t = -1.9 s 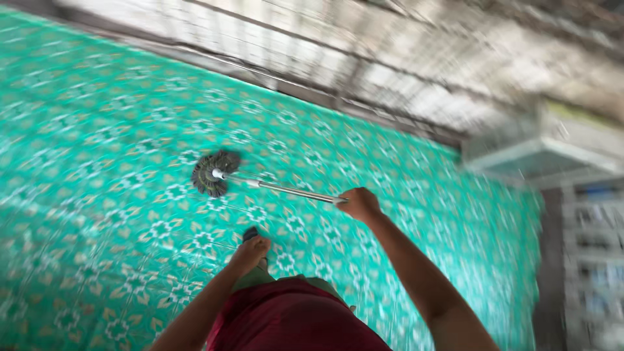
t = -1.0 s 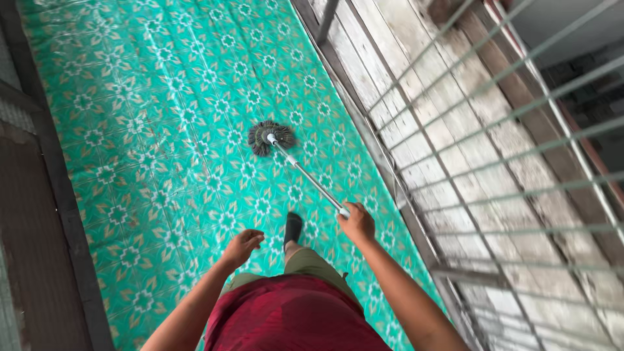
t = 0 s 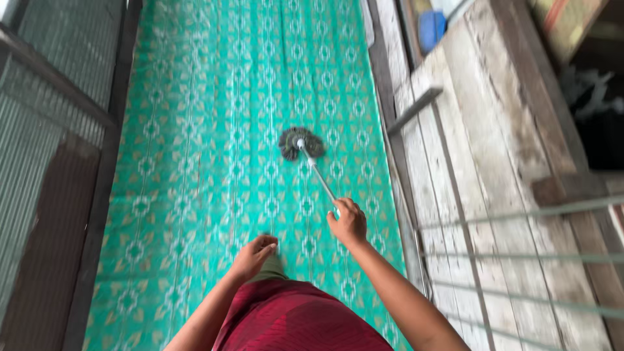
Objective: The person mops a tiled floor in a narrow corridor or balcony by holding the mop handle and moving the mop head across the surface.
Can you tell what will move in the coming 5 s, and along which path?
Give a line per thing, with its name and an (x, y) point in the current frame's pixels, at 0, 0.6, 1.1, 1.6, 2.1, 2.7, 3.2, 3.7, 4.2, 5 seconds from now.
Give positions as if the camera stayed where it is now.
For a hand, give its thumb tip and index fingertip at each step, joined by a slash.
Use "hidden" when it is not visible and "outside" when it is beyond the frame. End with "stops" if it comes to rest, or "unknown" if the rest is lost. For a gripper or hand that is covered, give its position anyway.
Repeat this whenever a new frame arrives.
spin mop with grey head and metal handle: (312, 163) (301, 82) (308, 17) outside outside outside outside outside outside outside
left hand: (273, 244)/(275, 239) (274, 144)/(277, 144) (287, 60)/(287, 63) (280, 9)/(280, 14) outside outside outside outside outside outside
right hand: (330, 212)/(335, 202) (321, 127)/(326, 120) (328, 58)/(330, 52) (315, 7)/(317, 3) outside outside outside outside outside outside

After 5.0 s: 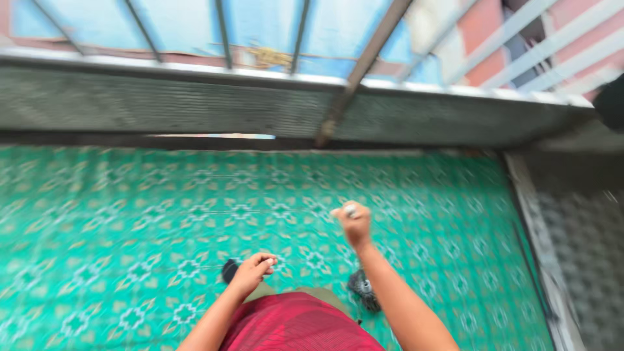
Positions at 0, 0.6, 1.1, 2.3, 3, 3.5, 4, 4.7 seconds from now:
spin mop with grey head and metal handle: (362, 283) (110, 219) (218, 201) (205, 210) (358, 193) (278, 188) (223, 199) (328, 189)
left hand: (270, 260)/(275, 259) (174, 224)/(158, 206) (272, 212)/(269, 204) (235, 223)/(233, 218) (348, 227)/(352, 224) (271, 225)/(276, 213) (241, 224)/(243, 215) (331, 228)/(335, 220)
right hand: (337, 210)/(346, 220) (132, 249)/(146, 242) (260, 214)/(270, 211) (246, 222)/(249, 219) (364, 238)/(377, 239) (280, 224)/(287, 223) (260, 228)/(268, 224) (332, 231)/(344, 228)

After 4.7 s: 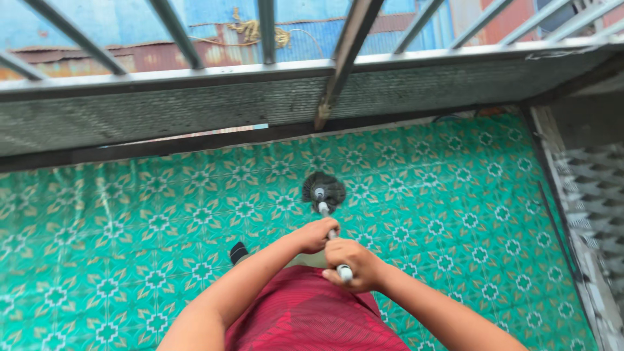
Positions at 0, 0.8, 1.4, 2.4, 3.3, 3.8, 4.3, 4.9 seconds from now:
spin mop with grey head and metal handle: (324, 209) (193, 234) (289, 201) (61, 238) outside outside outside outside
left hand: (334, 241)/(337, 232) (241, 241)/(238, 231) (327, 229)/(325, 219) (157, 231)/(148, 220) outside outside outside outside
right hand: (326, 274)/(339, 268) (235, 265)/(244, 257) (303, 243)/(313, 241) (138, 240)/(123, 247) outside outside outside outside

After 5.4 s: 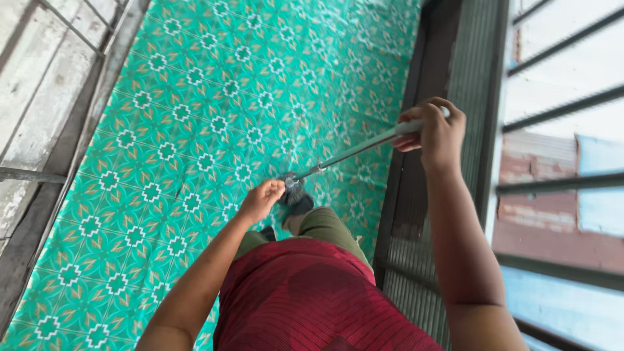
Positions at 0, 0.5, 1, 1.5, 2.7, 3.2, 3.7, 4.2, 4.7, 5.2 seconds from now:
spin mop with grey head and metal handle: (320, 167) outside outside outside outside outside outside outside outside outside
left hand: (282, 190)/(282, 186) (280, 115)/(280, 112) (300, 61)/(300, 61) outside/(295, 2) outside outside outside outside outside outside
right hand: (425, 111)/(410, 114) outside outside outside outside outside outside outside outside outside

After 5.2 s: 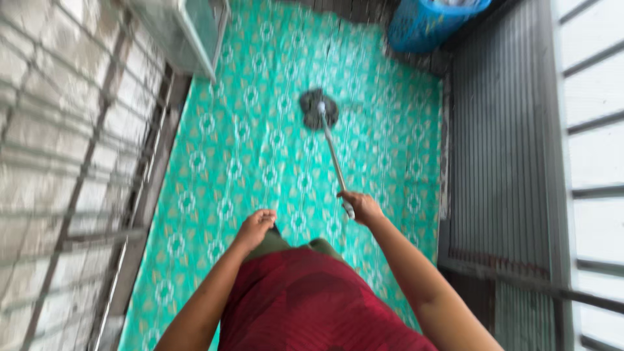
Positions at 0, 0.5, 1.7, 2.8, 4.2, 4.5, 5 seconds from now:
spin mop with grey head and metal handle: (328, 136) (336, 77) (325, 107) (270, 243) outside outside (245, 242)
left hand: (275, 220)/(278, 217) (295, 147)/(297, 146) (315, 200)/(310, 200) (302, 208)/(298, 209) outside (291, 336)/(284, 331) (250, 202)/(247, 200)
right hand: (348, 210)/(339, 199) (350, 141)/(348, 134) (303, 160)/(293, 153) (289, 127)/(278, 135) outside (229, 283)/(216, 294) (259, 125)/(249, 132)

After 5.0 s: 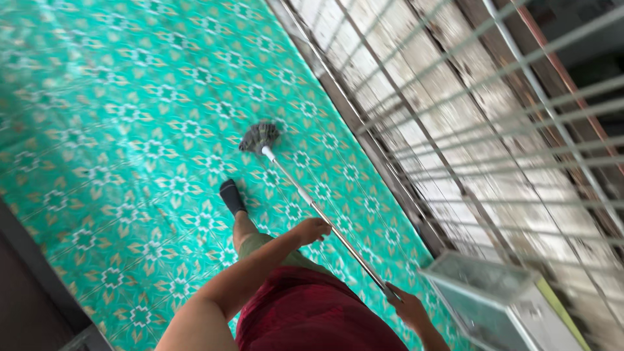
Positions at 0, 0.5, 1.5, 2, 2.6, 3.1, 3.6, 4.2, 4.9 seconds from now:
spin mop with grey head and metal handle: (305, 196) (292, 164) (162, 5) outside (176, 8) (263, 76) (322, 132) (319, 92) (281, 105)
left hand: (330, 227)/(331, 226) (296, 205)/(298, 204) (147, 118)/(156, 119) (115, 49)/(124, 54) (148, 114)/(158, 117) (252, 117)/(257, 123) (352, 205)/(363, 197) (354, 161)/(362, 154) (316, 181)/(323, 184)
right hand: (384, 294)/(384, 279) (372, 239)/(374, 230) (227, 46)/(231, 47) outside (248, 81)/(252, 71) (332, 149)/(339, 148) (382, 207)/(382, 211) (388, 151)/(386, 149) (338, 189)/(338, 196)

